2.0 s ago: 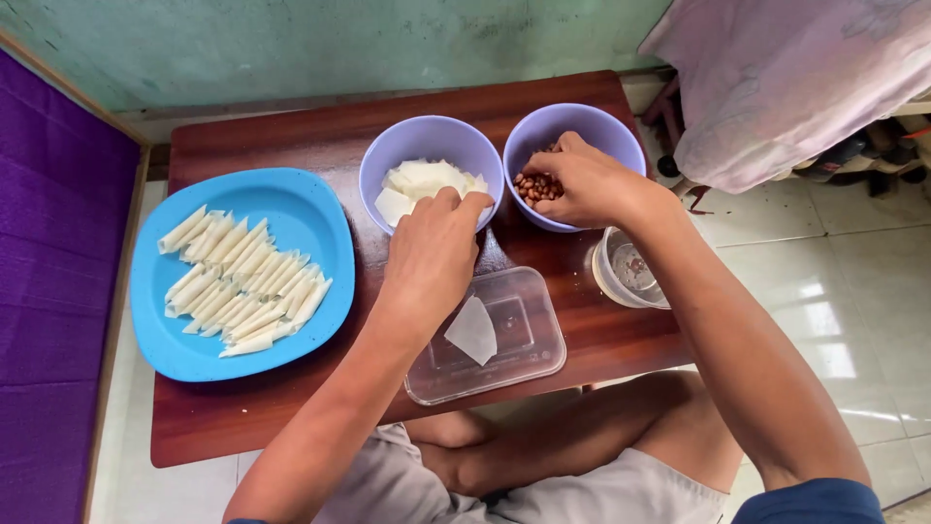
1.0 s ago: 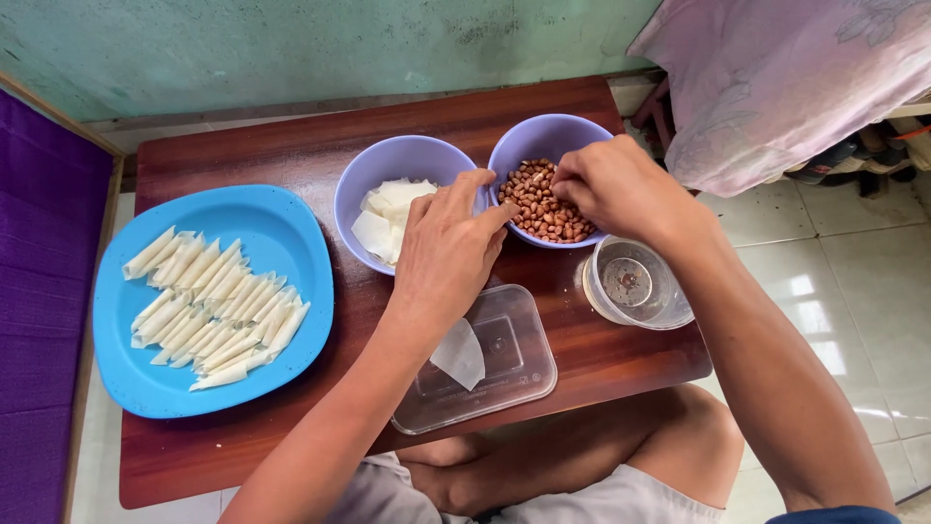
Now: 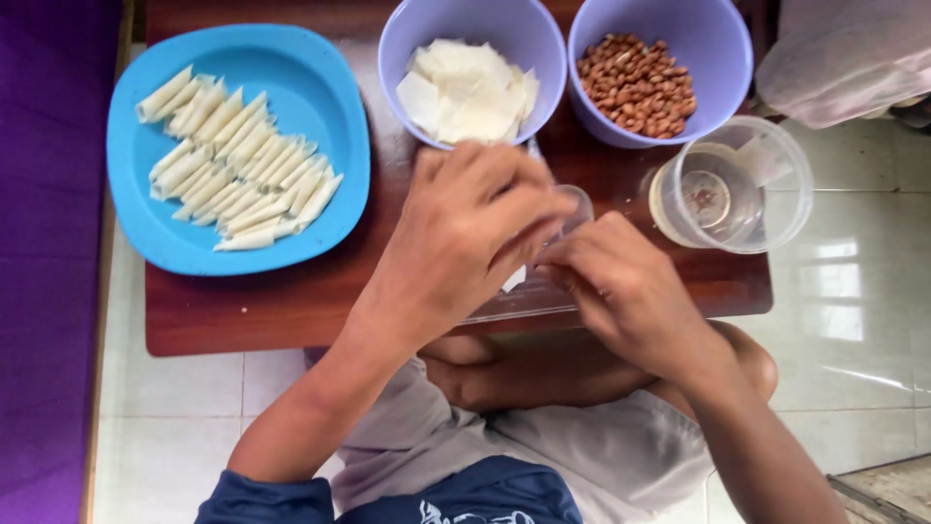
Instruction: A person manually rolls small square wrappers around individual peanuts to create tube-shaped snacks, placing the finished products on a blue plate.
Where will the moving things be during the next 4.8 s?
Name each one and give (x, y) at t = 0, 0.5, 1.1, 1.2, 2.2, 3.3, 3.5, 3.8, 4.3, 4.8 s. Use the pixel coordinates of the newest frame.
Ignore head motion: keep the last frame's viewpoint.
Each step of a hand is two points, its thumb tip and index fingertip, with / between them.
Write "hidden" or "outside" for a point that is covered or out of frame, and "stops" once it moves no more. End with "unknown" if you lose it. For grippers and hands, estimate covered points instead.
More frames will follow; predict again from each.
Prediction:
white square wrapper: (515, 278) (497, 239) (497, 238) (497, 239) (494, 240) (499, 240) (500, 239) (502, 240) (509, 241) (509, 240)
reddish-brown peanut: (540, 265) (505, 270) hidden hidden hidden hidden hidden hidden hidden hidden
left hand: (560, 228)/(569, 208) (497, 282)/(496, 275) (498, 281)/(494, 274) (499, 282)/(495, 273) (496, 270)/(493, 270) (494, 273)/(492, 269) (494, 275)/(492, 265) (494, 269)/(490, 267) stops
right hand: (563, 284)/(542, 265) (514, 266)/(509, 263) (511, 267)/(506, 258) (512, 265)/(505, 260) (514, 273)/(505, 270) (512, 273)/(502, 263) (512, 270)/(505, 262) (510, 268)/(510, 266) (514, 272)/(513, 272) (511, 266)/(509, 259)

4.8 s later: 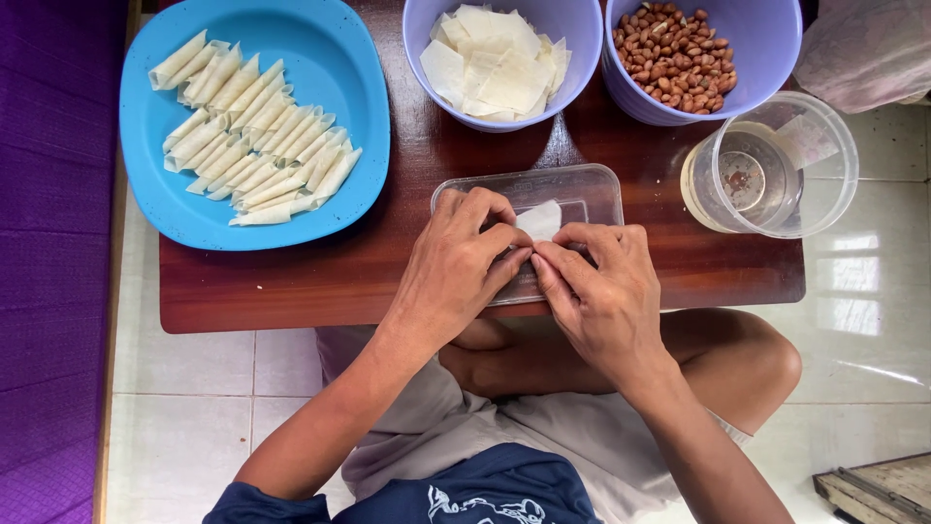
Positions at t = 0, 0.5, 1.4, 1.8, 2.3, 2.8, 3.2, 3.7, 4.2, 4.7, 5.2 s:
white square wrapper: (538, 224) (537, 224) (531, 224) (531, 226) (530, 225) (524, 225) (519, 220) (519, 220) (521, 220) (515, 226) (489, 264)
left hand: (521, 251)/(519, 246) (520, 250)/(516, 245) (521, 256)/(518, 244) (520, 249)/(515, 246) (521, 245)/(516, 242) (518, 240)/(513, 236) (516, 238)/(509, 232) (514, 236)/(506, 231) (514, 239)/(506, 228) (478, 243)/(489, 225) (498, 291)/(493, 266)
right hand: (537, 252)/(536, 244) (534, 250)/(537, 246) (541, 252)/(533, 241) (539, 247)/(538, 240) (540, 250)/(532, 237) (544, 243)/(533, 224) (531, 239)/(524, 220) (531, 236)/(517, 218) (535, 239)/(520, 220) (530, 235)/(518, 235) (497, 279)/(486, 294)

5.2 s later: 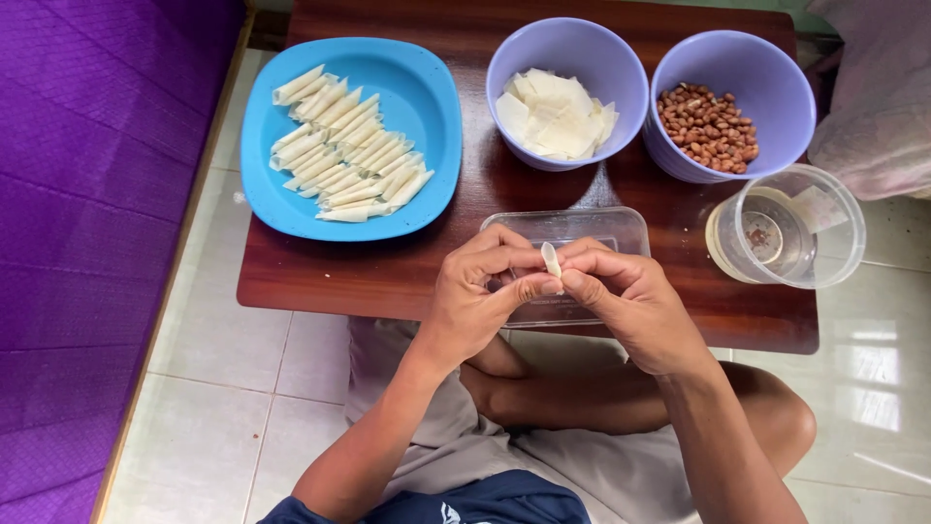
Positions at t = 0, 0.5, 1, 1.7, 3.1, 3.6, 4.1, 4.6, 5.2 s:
white square wrapper: (551, 261) (480, 261) (408, 279) (343, 230) hidden hidden (299, 145) hidden hidden
left hand: (559, 283)/(556, 262) (497, 281)/(483, 263) (422, 302)/(419, 279) (331, 256)/(326, 245) (263, 143)/(284, 161) (262, 142)/(290, 165) (260, 145)/(287, 162) (383, 151)/(395, 162) (522, 20)/(527, 12)
right hand: (557, 275)/(544, 288) (508, 282)/(493, 277) (442, 290)/(435, 291) (381, 238)/(371, 231) (320, 148)/(335, 153) (319, 151)/(339, 155) (338, 139)/(343, 144) (436, 180)/(465, 194) (569, 86)/(558, 45)

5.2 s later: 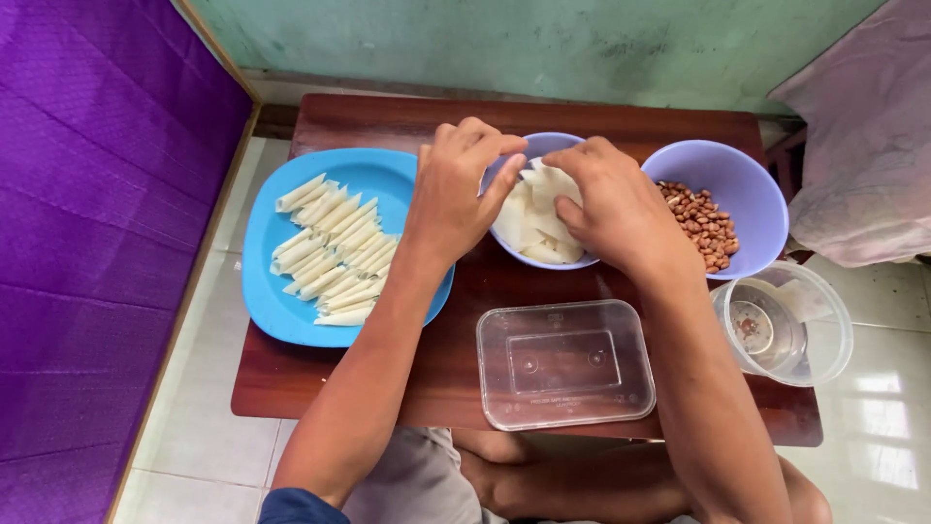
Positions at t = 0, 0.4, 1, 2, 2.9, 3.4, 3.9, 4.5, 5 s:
white square wrapper: hidden (544, 196) (556, 206) (548, 201) (531, 215) (544, 212) (563, 367) stops
left hand: (520, 160)/(524, 150) (521, 159)/(526, 144) (540, 197)/(549, 153) (537, 206)/(538, 159) (509, 222)/(539, 151) (493, 212)/(531, 151) (526, 338)/(548, 331) (538, 387)/(541, 371) (527, 374)/(530, 358)
right hand: (564, 203)/(551, 167) (529, 205)/(527, 200) (565, 184)/(578, 141) (576, 212)/(564, 208) (554, 207)/(542, 143) (565, 228)/(549, 184) (593, 408)/(581, 410) (594, 386)/(585, 374) (599, 391)/(587, 364)

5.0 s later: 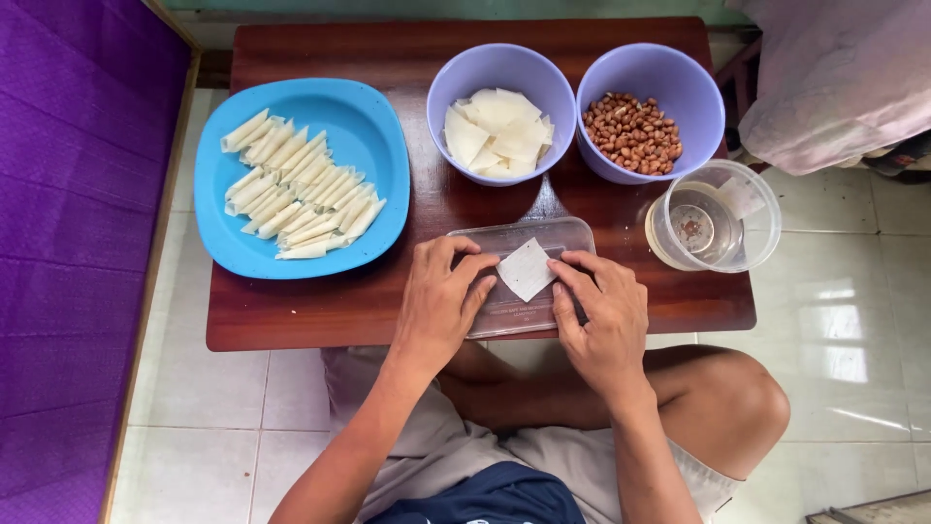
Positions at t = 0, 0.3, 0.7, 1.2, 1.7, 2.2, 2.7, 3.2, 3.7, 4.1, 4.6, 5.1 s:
white square wrapper: (525, 269) (533, 262) (533, 262) (534, 249) (555, 260) (555, 260) (555, 260) (555, 260) (548, 261) (537, 268) (525, 271) (524, 268)
reddish-brown peanut: hidden hidden hidden hidden hidden hidden hidden (631, 196) (568, 272) (583, 267) stops
left hand: (493, 278)/(494, 263) (478, 263)/(488, 252) (427, 214)/(440, 192) (500, 217)/(515, 198) (600, 171)/(605, 155) (596, 177)/(603, 172) (599, 178)/(606, 172) (603, 191)/(616, 169) (536, 288)/(537, 275) (537, 297)/(523, 266) (509, 292)/(498, 275) (501, 287)/(511, 278)
right hand: (560, 285)/(548, 263) (565, 277)/(558, 258) (500, 140)/(490, 122) (548, 262)/(534, 250) (600, 169)/(606, 132) (692, 108)/(675, 102) (655, 146)/(646, 144) (638, 199)/(627, 198) (570, 274)/(565, 272) (584, 268)/(580, 265) stops

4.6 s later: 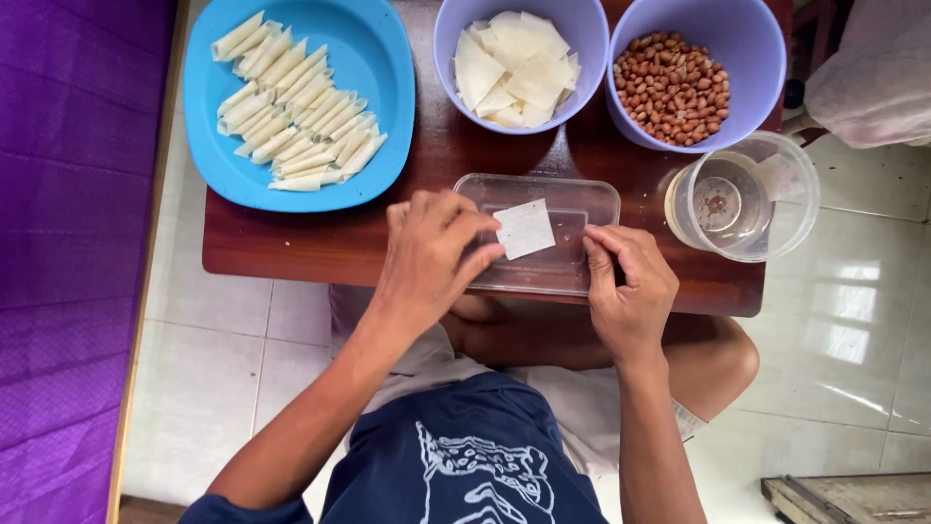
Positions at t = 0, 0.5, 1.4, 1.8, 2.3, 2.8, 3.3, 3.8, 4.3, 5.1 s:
reddish-brown peanut: (586, 234) (584, 236) (581, 239) (581, 236) (521, 249) hidden hidden hidden hidden hidden
left hand: (503, 249)/(495, 230) (496, 242)/(508, 235) (527, 238)/(518, 222) (513, 229)/(506, 215) (515, 249)/(512, 242) (513, 249)/(509, 244) (517, 253)/(514, 248) (516, 246)/(515, 248) (522, 250)/(513, 248) (511, 249)/(512, 239)
right hand: (585, 235)/(585, 231) (584, 237)/(583, 233) (582, 240)/(581, 235) (582, 238)/(581, 234) (523, 249)/(519, 246) (524, 252)/(523, 244) (526, 245)/(524, 241) stops

